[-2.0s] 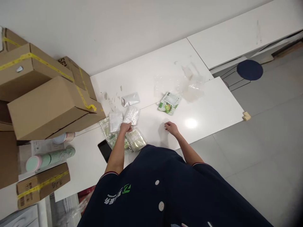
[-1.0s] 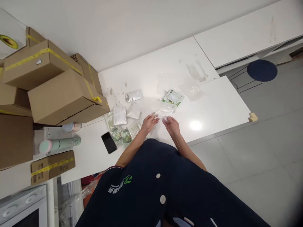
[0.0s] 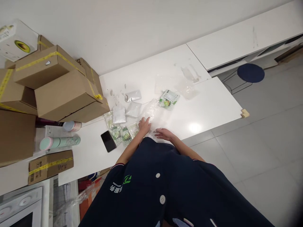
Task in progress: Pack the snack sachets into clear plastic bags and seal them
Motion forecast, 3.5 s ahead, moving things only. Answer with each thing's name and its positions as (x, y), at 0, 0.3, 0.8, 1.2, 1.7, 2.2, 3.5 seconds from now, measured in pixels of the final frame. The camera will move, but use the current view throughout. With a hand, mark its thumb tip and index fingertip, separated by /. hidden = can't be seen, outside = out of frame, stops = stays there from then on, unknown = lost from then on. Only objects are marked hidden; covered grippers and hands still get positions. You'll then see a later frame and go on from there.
green printed snack sachet: (166, 101) (166, 101) (165, 102) (184, 104) (154, 125) (155, 125) (149, 124)
left hand: (151, 124)/(149, 117) (147, 121)/(145, 114) (133, 103)/(133, 100) (136, 103)/(137, 101) (142, 122)/(144, 119) (154, 134)/(156, 129) (144, 121)/(143, 119)
right hand: (156, 132)/(157, 132) (170, 113)/(170, 114) (165, 111)/(166, 105) (184, 106)/(183, 104) (162, 127)/(156, 126) (166, 134)/(158, 127) (157, 124)/(152, 119)

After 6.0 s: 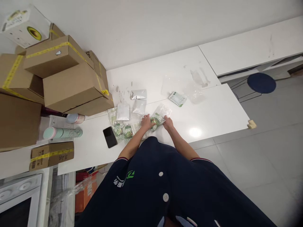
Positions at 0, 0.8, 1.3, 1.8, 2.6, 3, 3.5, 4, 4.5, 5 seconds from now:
green printed snack sachet: (156, 120) (160, 123) (153, 125) (151, 110) stops
clear plastic bag: (160, 115) (160, 121) (153, 125) (151, 110) stops
clear plastic bag: (195, 95) (195, 95) (195, 95) (195, 95) (189, 101) (181, 124) (166, 121) (163, 115) (161, 105) (162, 116)
left hand: (156, 123)/(150, 115) (158, 125)/(158, 118) (153, 122)/(154, 121) (149, 121)/(153, 117) (152, 122)/(155, 117) (168, 126)/(171, 123) (159, 122)/(159, 125) (146, 124)/(141, 115) (150, 121)/(145, 118) (151, 122)/(149, 121)
right hand: (164, 114)/(165, 117) (161, 121)/(163, 117) (155, 125)/(158, 124) (159, 116)/(161, 118) (192, 110)/(191, 112) (193, 113)/(188, 119) (176, 122)/(167, 124) (175, 114)/(171, 113) (173, 93)/(171, 96) (177, 105)/(178, 105)

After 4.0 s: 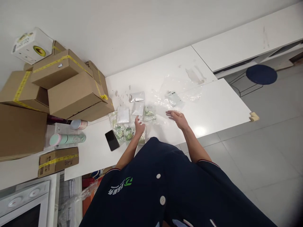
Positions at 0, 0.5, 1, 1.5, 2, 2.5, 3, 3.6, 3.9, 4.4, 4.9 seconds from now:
green and white snack sachet: (174, 98) (171, 98) (173, 99) (184, 113) (165, 128) (164, 129) (164, 132) (164, 127) stops
clear plastic bag: (160, 113) (158, 105) (161, 115) (167, 122) (168, 118) (168, 117) (167, 120) (167, 118) (168, 117) (166, 124) (165, 124)
left hand: (146, 124)/(140, 116) (150, 122)/(145, 119) (151, 123)/(149, 122) (159, 132)/(158, 131) (159, 133)/(156, 131) (159, 132)/(158, 132) (158, 128)/(158, 130) (159, 135)/(164, 128) (163, 130)/(165, 124) (162, 133)/(163, 130) (161, 126)/(156, 127)
right hand: (171, 112)/(168, 112) (169, 92)/(168, 96) (176, 104)/(177, 104) (192, 110)/(193, 111) (172, 125)/(173, 125) (167, 137)/(166, 127) (172, 131)/(168, 131) (169, 128)/(166, 123) (172, 132)/(167, 125) (173, 130)/(170, 131) (170, 124)/(168, 122)

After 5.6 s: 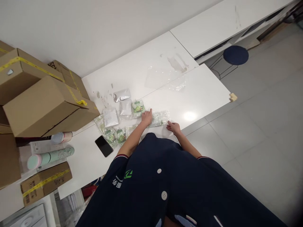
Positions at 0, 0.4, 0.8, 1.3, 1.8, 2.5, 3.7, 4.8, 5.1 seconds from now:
green and white snack sachet: (160, 118) (157, 124) (156, 127) (157, 128) (155, 129) (153, 132) (146, 128) stops
silver foil sachet: (122, 95) (122, 95) (122, 95) (122, 95) (122, 95) (122, 95) (121, 94) (166, 108) (161, 108)
clear plastic bag: (160, 118) (157, 121) (155, 124) (156, 126) (155, 129) (153, 132) (146, 128) stops
clear plastic bag: (164, 79) (164, 79) (164, 79) (164, 79) (164, 79) (164, 79) (167, 84) (157, 96) (157, 96)
left hand: (152, 119)/(152, 111) (155, 130)/(153, 126) (152, 122)/(152, 122) (153, 121)/(155, 121) (150, 120)/(154, 122) (155, 127)/(155, 125) (128, 97)/(123, 91) (155, 124)/(156, 120) (156, 125)/(157, 121)
right hand: (168, 121)/(168, 124) (161, 119)/(163, 122) (158, 120)/(160, 121) (158, 121)/(155, 116) (157, 124)/(155, 121) (155, 130)/(158, 130) (162, 104)/(168, 101) (170, 107)/(171, 106) (162, 106)/(163, 104)

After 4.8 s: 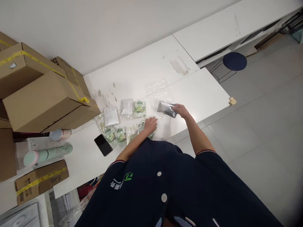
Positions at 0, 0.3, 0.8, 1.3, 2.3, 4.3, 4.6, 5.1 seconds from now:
silver foil sachet: (167, 109) (162, 109) (160, 111) (160, 111) (156, 107) (158, 109) (162, 112) (160, 118)
clear plastic bag: (159, 96) (159, 96) (159, 96) (161, 98) (154, 99) (159, 108) (162, 111) (161, 118)
left hand: (155, 124)/(157, 120) (156, 126)/(157, 122) (156, 122)/(155, 119) (156, 118)/(158, 118) (155, 117)/(156, 110) unknown
right hand: (171, 108)/(172, 107) (163, 106)/(164, 105) (166, 121)/(162, 112) (164, 122)/(162, 112) (160, 106)/(158, 101) (165, 101)/(168, 104) (166, 99)/(168, 105) (160, 108)/(164, 112)

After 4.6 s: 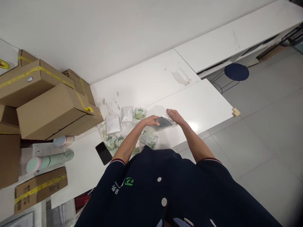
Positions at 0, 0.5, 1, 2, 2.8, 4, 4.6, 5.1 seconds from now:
silver foil sachet: (163, 122) (161, 128) (161, 117) (159, 119) (148, 131) (148, 110) stops
clear plastic bag: (163, 122) (161, 128) (161, 117) (160, 119) (148, 130) (169, 106) (162, 109) (162, 109)
clear plastic bag: (127, 115) (127, 115) (127, 115) (127, 115) (127, 115) (127, 118) (131, 124) (134, 129)
left hand: (160, 125)/(161, 123) (159, 131)/(158, 129) (143, 123)/(142, 119) (156, 143)/(153, 145) (142, 130)/(141, 130) (128, 123)/(127, 126) (113, 120)/(113, 125) (120, 122)/(121, 126)
right hand: (167, 109)/(170, 116) (161, 119)/(165, 122) (166, 116)/(167, 118) (158, 130)/(158, 130) (151, 129)/(147, 126) (170, 110)/(172, 110) (136, 121)/(141, 123) (137, 126)/(142, 128)

